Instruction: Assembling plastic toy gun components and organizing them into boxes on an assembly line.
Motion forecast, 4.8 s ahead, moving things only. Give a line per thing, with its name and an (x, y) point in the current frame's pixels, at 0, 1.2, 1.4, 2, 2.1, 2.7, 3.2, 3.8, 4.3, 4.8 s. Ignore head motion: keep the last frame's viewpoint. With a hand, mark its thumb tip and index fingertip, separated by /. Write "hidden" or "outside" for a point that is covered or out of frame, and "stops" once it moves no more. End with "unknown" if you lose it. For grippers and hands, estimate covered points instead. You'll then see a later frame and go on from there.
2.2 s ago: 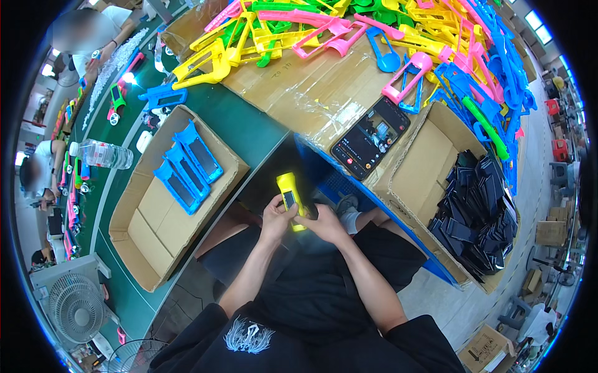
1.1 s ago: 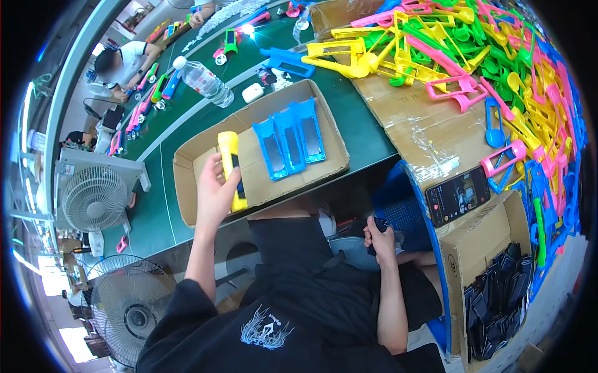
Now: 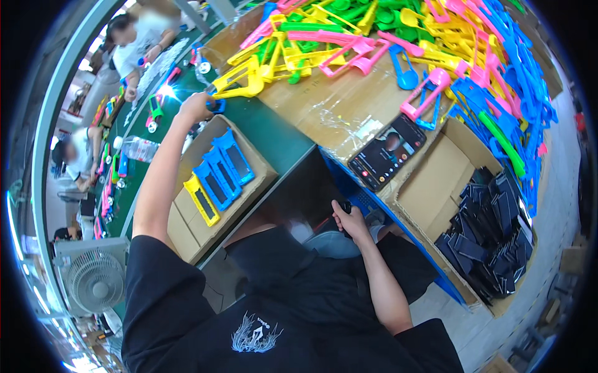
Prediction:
blue plastic casing: (215, 105) (192, 86) (174, 116) (315, 200) (326, 195) (335, 204) stops
stack of small black panels: (345, 214) (331, 218) (334, 218) (352, 214) (352, 215) (352, 211) stops
left hand: (210, 116)/(212, 106) (190, 104)/(190, 100) (142, 142)/(154, 137) (297, 212)/(312, 204) (312, 207)/(322, 196) (332, 210)/(335, 199) (331, 209)/(335, 196) (333, 217)/(337, 198) (335, 215)/(340, 202) (334, 213)/(338, 205)
right hand: (334, 201)/(336, 216) (327, 207)/(325, 208) (327, 207)/(327, 211) (344, 200)/(344, 207) (343, 202)/(345, 208) (336, 208)/(342, 212) (337, 205)/(346, 199) (341, 204)/(348, 196) (340, 204)/(347, 199) (339, 205)/(344, 207)

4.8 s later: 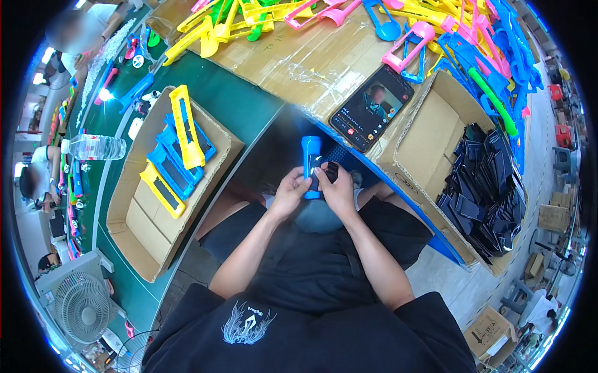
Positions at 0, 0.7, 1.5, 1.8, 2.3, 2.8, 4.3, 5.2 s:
blue plastic casing: (311, 167) (313, 171) (313, 176) (314, 175) (312, 172) (311, 181) (288, 167) (269, 220)
stack of small black panels: (331, 173) (332, 171) (326, 174) (332, 171) (327, 172) (324, 176) (312, 186) (313, 185)
left hand: (310, 179)/(313, 171) (311, 179)/(314, 162) (308, 177)/(312, 169) (318, 183)/(312, 165) (316, 186)/(308, 166) (307, 176)/(313, 174) (286, 164)/(290, 163) (271, 218)/(276, 213)
right hand: (316, 171)/(321, 172) (315, 174)/(321, 163) (313, 171)/(322, 167) (319, 168)/(327, 163) (314, 170)/(322, 165) (310, 173)/(320, 168) (296, 187)/(300, 197) (310, 174)/(306, 171)

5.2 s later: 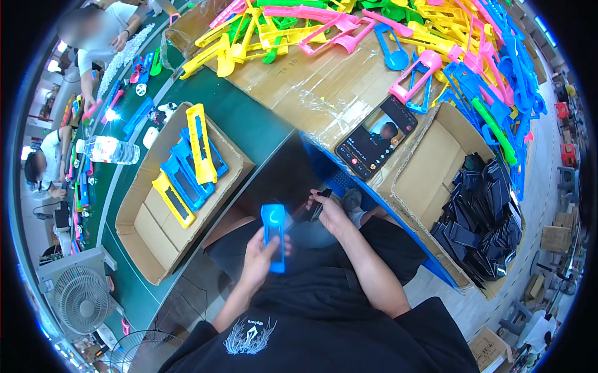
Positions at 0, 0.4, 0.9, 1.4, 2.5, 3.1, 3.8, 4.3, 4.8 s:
blue plastic casing: (274, 237) (151, 245) (166, 213) stops
blue plastic casing: (138, 115) (138, 115) (138, 115) (147, 108) (139, 149) (290, 198) (310, 186) (315, 184) (317, 186)
stack of small black panels: (318, 205) (314, 209) (319, 211) (320, 209) (319, 205) (324, 201) (333, 191) stops
left hand: (276, 234)/(280, 230) (152, 241)/(155, 236) (164, 207)/(160, 200) (149, 123)/(145, 118) (123, 191)/(144, 174) (285, 226)/(306, 204) (307, 190)/(313, 186) (310, 189)/(314, 183) (315, 190)/(318, 181)
right hand: (315, 194)/(312, 191) (310, 195)/(305, 198) (310, 196)/(312, 197) (311, 191)/(313, 197) (306, 187)/(309, 196) (314, 188)/(316, 185) (317, 190)/(318, 188) (323, 189)/(326, 187) (322, 190)/(326, 188)

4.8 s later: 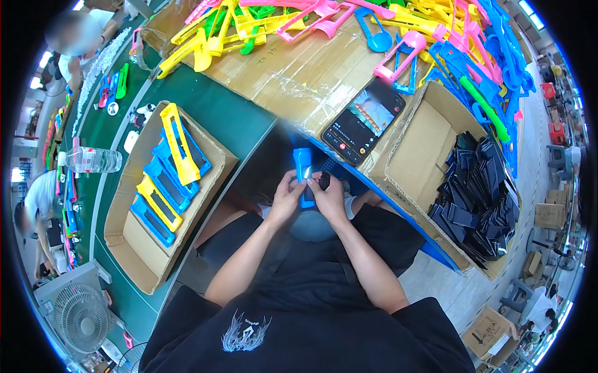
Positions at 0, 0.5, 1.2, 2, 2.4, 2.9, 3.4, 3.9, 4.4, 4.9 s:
blue plastic casing: (305, 177) (303, 178) (308, 182) (295, 180) (287, 177) (174, 285) (146, 236) stops
yellow plastic casing: (189, 33) (189, 33) (189, 33) (189, 33) (189, 33) (189, 33) (189, 33) (189, 33) (197, 36) (252, 204)
stack of small black panels: (323, 181) (323, 180) (319, 181) (312, 190) (312, 187) (312, 193) (310, 196) (314, 196) stops
left hand: (303, 181)/(305, 171) (301, 179)/(307, 171) (302, 181)/(307, 175) (298, 177)/(298, 172) (291, 177)/(287, 172) (176, 282)/(168, 275) (144, 228)/(138, 227) (199, 88)/(187, 71) (203, 40)/(195, 31) (225, 215)/(215, 185)
right hand: (310, 181)/(314, 178) (307, 181)/(313, 173) (306, 178)/(316, 174) (297, 196)/(305, 195) (298, 187)/(302, 187) (305, 189)/(299, 181) (301, 184)/(297, 184) (303, 183)/(306, 185) (306, 181)/(308, 184) (299, 184)/(304, 187)

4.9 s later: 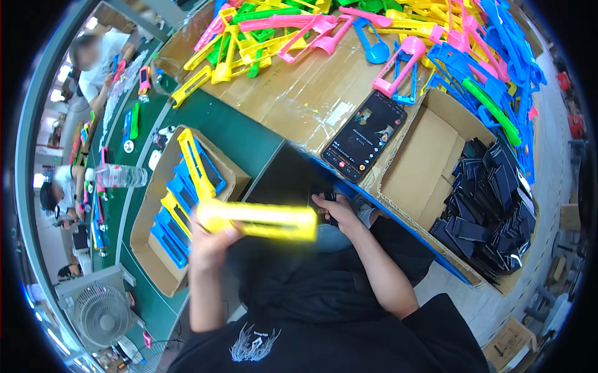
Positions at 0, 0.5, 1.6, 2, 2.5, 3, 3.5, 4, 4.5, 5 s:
yellow plastic casing: (257, 220) (296, 209) (311, 194) (311, 193) (312, 191) (313, 191) (314, 191) (314, 191) (317, 195) (320, 200)
stack of small black panels: (328, 205) (332, 202) (330, 195) (331, 194) (332, 192) (332, 193) (333, 193) (333, 192) (338, 186) (333, 190)
left hand: (232, 230)/(224, 204) (286, 196)/(295, 191) (311, 189)/(315, 181) (310, 189)/(315, 182) (310, 188)/(315, 182) (311, 188)/(317, 183) (312, 188)/(318, 183) (313, 188)/(320, 184) (315, 190)/(324, 185) (316, 192)/(326, 195)
right hand: (313, 198)/(318, 201) (318, 194)/(322, 196) (313, 202)/(322, 203) (313, 199)/(319, 197) (315, 196)/(322, 196) (314, 197)/(321, 197) (314, 197)/(321, 196) (314, 200)/(322, 199) (317, 189)/(322, 181) (315, 192)/(328, 185)

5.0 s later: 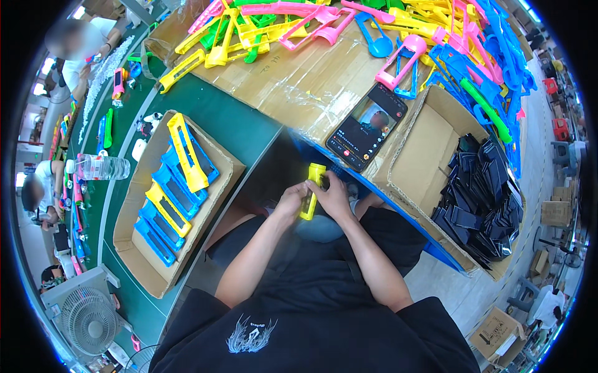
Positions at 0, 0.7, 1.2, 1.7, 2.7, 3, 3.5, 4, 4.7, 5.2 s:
yellow plastic casing: (312, 191) (300, 178) (302, 182) (276, 258) (142, 254) (149, 251) (152, 260) stops
yellow plastic casing: (182, 70) (182, 70) (182, 70) (182, 70) (182, 70) (182, 70) (182, 70) (195, 58) (272, 221) (286, 190)
stack of small black panels: (326, 182) (321, 188) (318, 191) (325, 192) (318, 198) (319, 199) (318, 200) (321, 196) (309, 196) (326, 193)
left hand: (307, 184)/(317, 186) (302, 179)/(304, 173) (306, 184)/(302, 178) (276, 262)/(275, 248) (150, 253)/(143, 251) (151, 245)/(147, 243) (139, 207)/(134, 199) (195, 70)/(197, 52) (259, 209)/(269, 198) (265, 187)/(277, 192)
right hand: (308, 183)/(320, 176) (307, 194)/(315, 193) (304, 197)/(318, 201) (319, 182)/(313, 182) (312, 185)/(309, 189) (313, 184)/(310, 189) (310, 186)/(307, 190) (314, 184)/(309, 188) (299, 189)/(303, 190) (315, 185)/(322, 187)

